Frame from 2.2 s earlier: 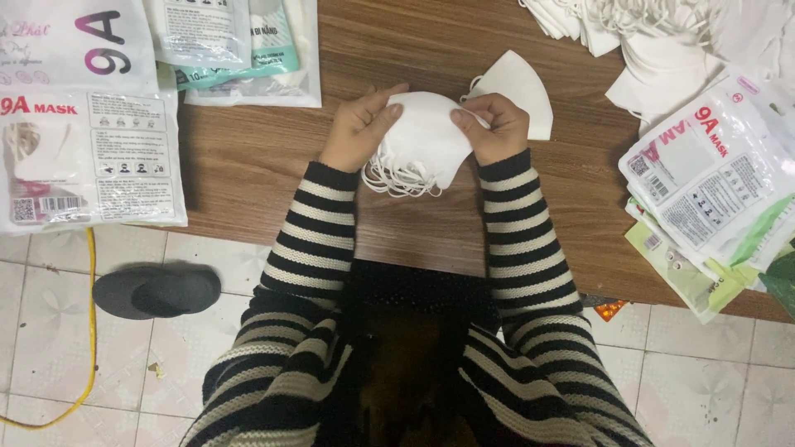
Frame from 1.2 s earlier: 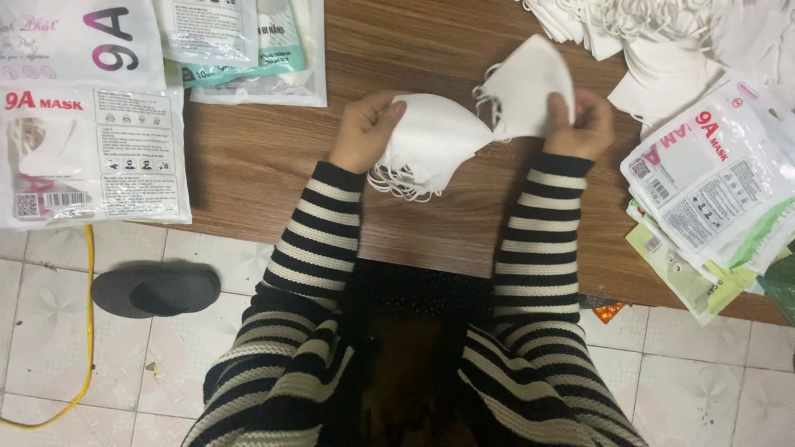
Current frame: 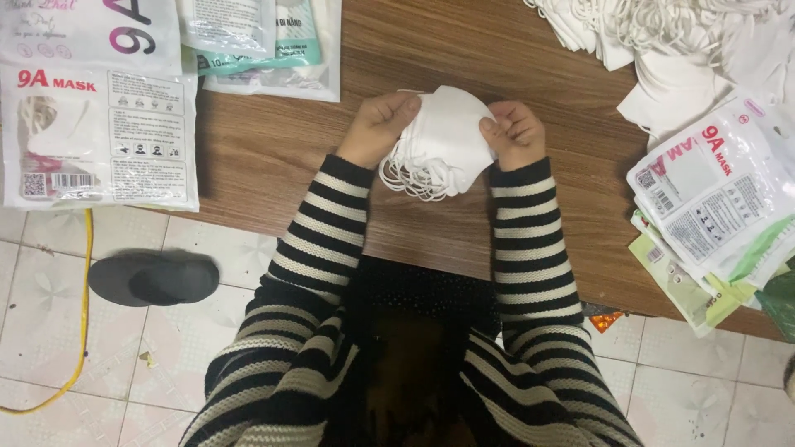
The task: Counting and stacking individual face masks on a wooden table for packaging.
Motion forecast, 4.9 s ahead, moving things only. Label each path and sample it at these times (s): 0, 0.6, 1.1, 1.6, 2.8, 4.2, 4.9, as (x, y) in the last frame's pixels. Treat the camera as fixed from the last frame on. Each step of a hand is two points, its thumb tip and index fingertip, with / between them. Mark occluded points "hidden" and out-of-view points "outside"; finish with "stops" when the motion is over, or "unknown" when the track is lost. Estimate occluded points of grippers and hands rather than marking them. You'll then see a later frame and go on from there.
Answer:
stack of white face masks: (425, 147) (435, 140) (438, 146) (424, 109) (429, 117) (436, 131) (437, 123)
white folded face mask: (452, 134) (519, 127) (450, 142) hidden hidden hidden hidden
left hand: (420, 94)/(434, 98) (427, 101)/(436, 100) (425, 107)/(436, 105) (384, 79)/(398, 62) (399, 88)/(408, 81) (421, 103)/(426, 88) (413, 95)/(418, 80)
right hand: (480, 116)/(486, 110) (547, 103)/(552, 103) (478, 118)/(485, 114) (521, 104)/(521, 102) (556, 108)/(588, 87) (464, 121)/(474, 122) (550, 109)/(592, 91)

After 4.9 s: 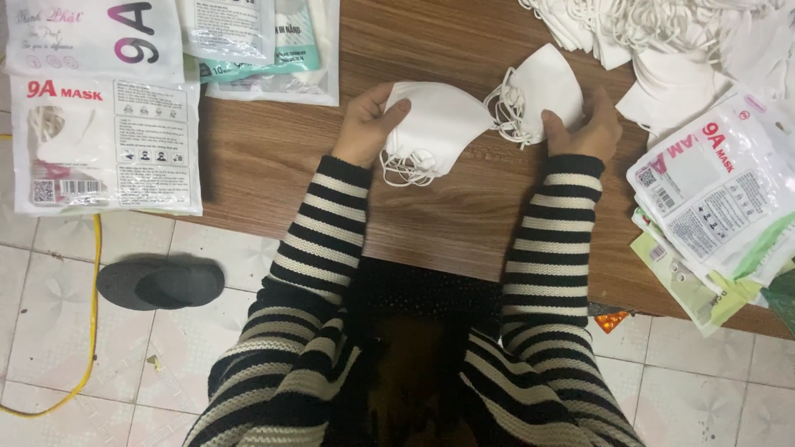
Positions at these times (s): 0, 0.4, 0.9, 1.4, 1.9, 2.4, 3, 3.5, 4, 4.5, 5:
stack of white face masks: (434, 125) (431, 125) (422, 128) (434, 131) (434, 128) (429, 129) (430, 129) (431, 139) (437, 138) (430, 128) (431, 145)
white folded face mask: (547, 89) (520, 98) (479, 132) (441, 126) hidden hidden hidden hidden hidden hidden hidden
white folded face mask: hidden hidden hidden hidden (549, 93) (549, 94) (548, 99) (442, 133) hidden hidden hidden
right hand: (547, 110)/(588, 91) (558, 100)/(564, 99) (493, 119)/(497, 118) (466, 120)/(472, 120) (561, 113)/(591, 96) (583, 119)/(594, 108) (581, 107)/(593, 113) (484, 124)/(491, 127) (464, 185)/(468, 167) (495, 282)/(488, 273) (618, 317)/(617, 332)

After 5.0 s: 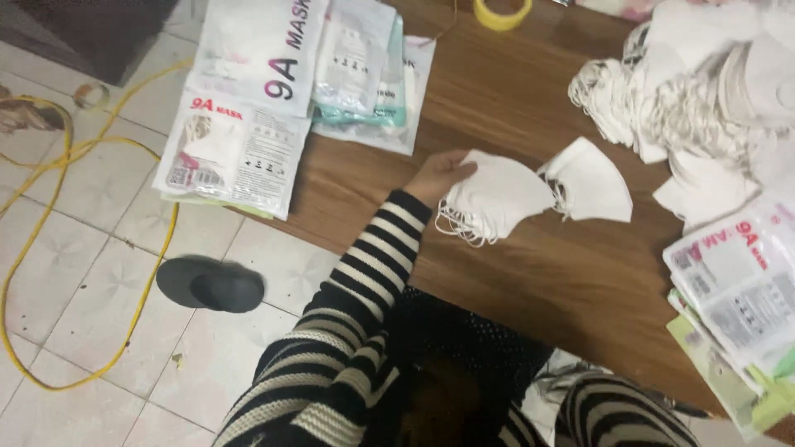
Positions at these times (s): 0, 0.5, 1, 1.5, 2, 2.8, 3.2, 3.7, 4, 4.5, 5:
stack of white face masks: (494, 192) (491, 185) (497, 182) (489, 182) (489, 181) (495, 181) (493, 180) (494, 179) (486, 178) (491, 180) (498, 181)
white folded face mask: hidden hidden hidden (589, 172) (589, 172) (501, 179) hidden hidden hidden hidden hidden
white folded face mask: hidden hidden hidden hidden hidden hidden (581, 167) (584, 164) (551, 178) (499, 178) hidden
left hand: (478, 160)/(481, 152) (473, 160)/(480, 149) (491, 165)/(478, 118) (477, 164)/(486, 155) (479, 159)/(486, 154) (482, 156)/(485, 157) (480, 154)/(484, 155) (482, 154)/(485, 157) (480, 150)/(482, 154) (483, 148)/(488, 154) (483, 155)/(486, 159)
right hand: (667, 363)/(668, 373) (536, 179)/(558, 155) (528, 180)/(545, 162) (599, 192)/(628, 179) (611, 180)/(618, 188) (592, 170)/(610, 164) (581, 179)/(618, 161) (595, 171)/(603, 174) (557, 177)/(573, 173) (507, 180)/(521, 179) (555, 161)/(563, 162)

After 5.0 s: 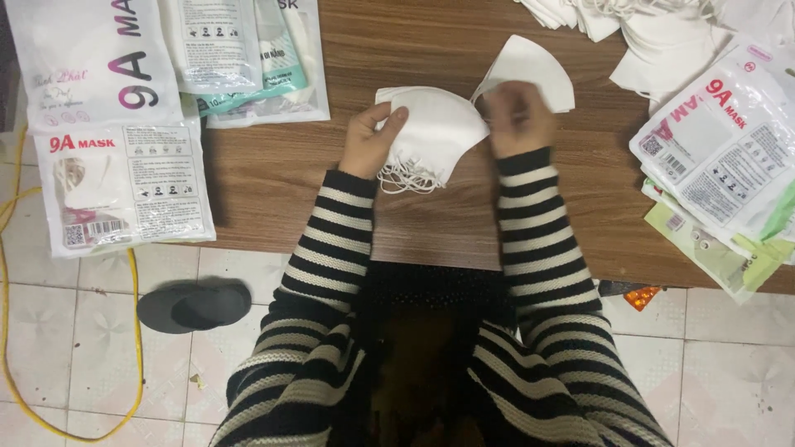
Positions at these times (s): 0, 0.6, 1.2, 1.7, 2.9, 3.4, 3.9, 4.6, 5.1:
white folded face mask: hidden (524, 78) (536, 71) (434, 126) hidden hidden hidden hidden hidden
white folded face mask: hidden hidden hidden hidden (523, 80) (489, 102) (436, 125) hidden hidden
left hand: (405, 108)/(412, 109) (406, 110)/(411, 120) (393, 108)/(395, 93) (388, 105)/(399, 95) (399, 109)/(410, 104) (398, 104)/(407, 95) (400, 100)/(409, 93) (401, 110)/(409, 99) (401, 103)/(407, 95)
right hand: (487, 90)/(498, 87) (536, 92)/(563, 65) (566, 75)/(574, 75) (460, 105)/(470, 102) (533, 94)/(558, 67) (509, 87)/(517, 87) (457, 103)/(469, 107) (526, 85)/(532, 77) (529, 93)/(561, 67)

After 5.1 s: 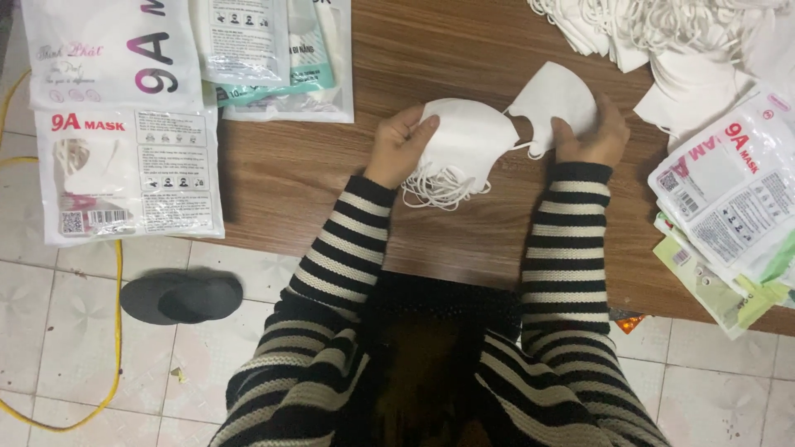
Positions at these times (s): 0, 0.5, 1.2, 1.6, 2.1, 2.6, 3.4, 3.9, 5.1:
stack of white face masks: (461, 144) (453, 142) (458, 147) (406, 88) (422, 102) (440, 123) (440, 125) (447, 128) (442, 124)
white folded face mask: (553, 103) (520, 105) (460, 137) hidden hidden hidden hidden hidden hidden
small stack of white face masks: hidden hidden hidden (454, 155) (516, 114) (538, 112) (611, 119) stops
white folded face mask: hidden hidden hidden hidden hidden hidden (553, 99) (457, 117) hidden
left hand: (438, 114)/(444, 106) (429, 112)/(440, 104) (435, 113)/(442, 102) (372, 78)/(382, 68) (386, 81)/(395, 73) (409, 99)/(415, 87) (411, 102)/(417, 90) stops
right hand: (562, 116)/(597, 94) (559, 104)/(567, 110) (497, 117)/(505, 120) (451, 150)/(459, 142) (504, 124)/(512, 114) (533, 110)/(567, 82) (572, 106)/(588, 93) (477, 116)/(496, 98) (595, 96)/(603, 103)

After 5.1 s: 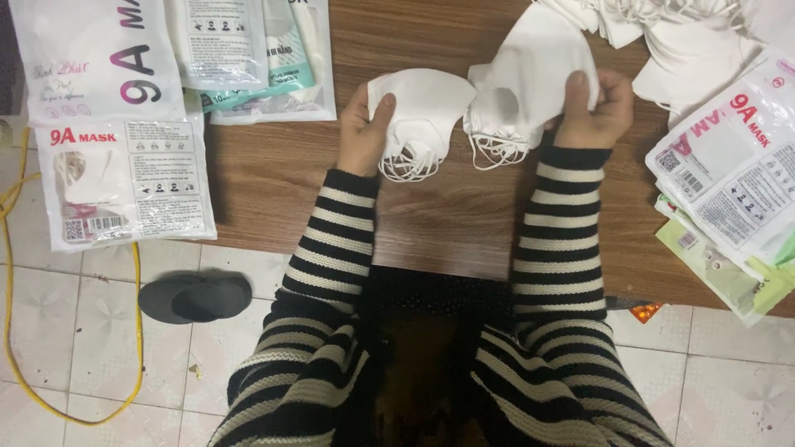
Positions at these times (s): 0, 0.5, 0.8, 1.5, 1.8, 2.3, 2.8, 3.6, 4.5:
stack of white face masks: (419, 114) (426, 124) (427, 124) (419, 117) (424, 119) (427, 132) (430, 127) (429, 128) (431, 138)
white folded face mask: (543, 67) (436, 116) (433, 118) hidden hidden hidden hidden hidden hidden
white folded face mask: hidden hidden hidden (511, 94) (521, 92) (444, 123) hidden hidden hidden
white folded face mask: hidden hidden hidden hidden hidden hidden hidden (545, 74) (441, 131)
left hand: (391, 95)/(394, 84) (393, 94)/(403, 79) (410, 107)/(406, 80) (391, 106)/(368, 55) (396, 110)/(406, 96) (399, 96)/(411, 96) (400, 101)/(408, 99) (400, 101)/(408, 104) (409, 105)/(418, 113)
right hand: (573, 74)/(582, 81) (469, 102)/(481, 105) (468, 103)/(479, 97) (522, 100)/(550, 74) (553, 82)/(563, 81) (470, 103)/(486, 102) (525, 82)/(530, 78) (595, 73)/(601, 87) (473, 107)/(486, 113)

